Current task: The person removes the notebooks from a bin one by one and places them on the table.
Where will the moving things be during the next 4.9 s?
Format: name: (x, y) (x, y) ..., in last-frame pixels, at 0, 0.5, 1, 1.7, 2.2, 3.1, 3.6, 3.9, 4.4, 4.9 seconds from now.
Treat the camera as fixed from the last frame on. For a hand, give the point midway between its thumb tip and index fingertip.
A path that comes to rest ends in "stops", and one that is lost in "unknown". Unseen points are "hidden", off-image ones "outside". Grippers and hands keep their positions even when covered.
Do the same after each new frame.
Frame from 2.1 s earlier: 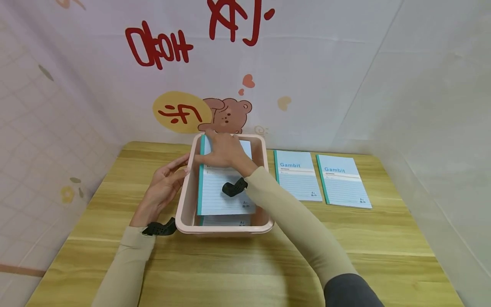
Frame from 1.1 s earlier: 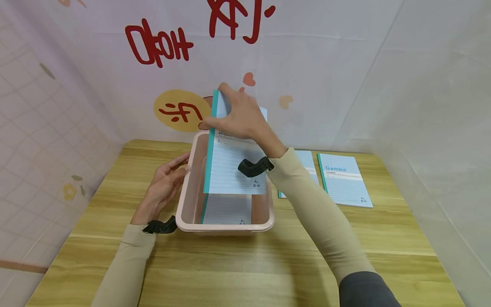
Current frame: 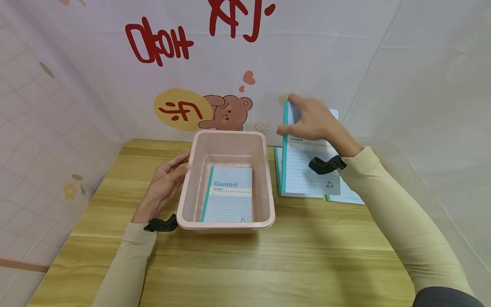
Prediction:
light blue Gambit notebook: (311, 149) (335, 176) (357, 205) (363, 238) (365, 240) (365, 244) stops
right hand: (285, 117) (306, 149) (325, 175) (329, 210) (330, 214) (333, 191) (314, 162) (298, 148) (273, 135) (244, 132)

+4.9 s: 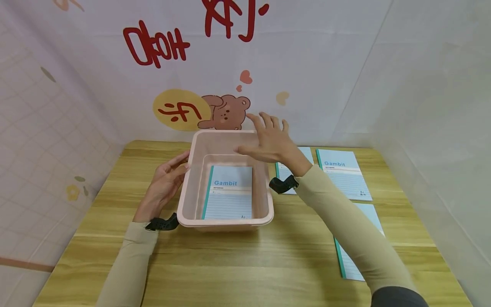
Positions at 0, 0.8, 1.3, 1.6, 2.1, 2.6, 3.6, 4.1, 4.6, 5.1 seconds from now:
light blue Gambit notebook: (229, 193) (229, 193) (229, 193) (229, 193) (228, 193) (228, 192) (230, 189) (230, 182) (227, 178) (224, 162)
right hand: (242, 131) (212, 151) (209, 161) (210, 166) (209, 172) (209, 170) (205, 167) (203, 156) (199, 147) (194, 122)

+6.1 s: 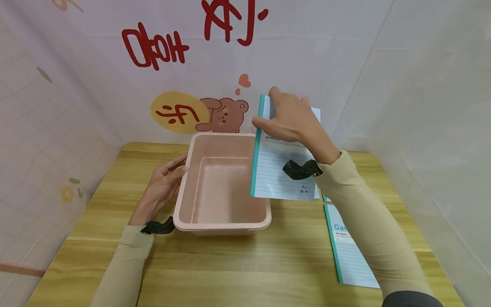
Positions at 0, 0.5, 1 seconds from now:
light blue Gambit notebook: (287, 149) (308, 172) (308, 201)
right hand: (265, 112) (290, 138) (288, 169)

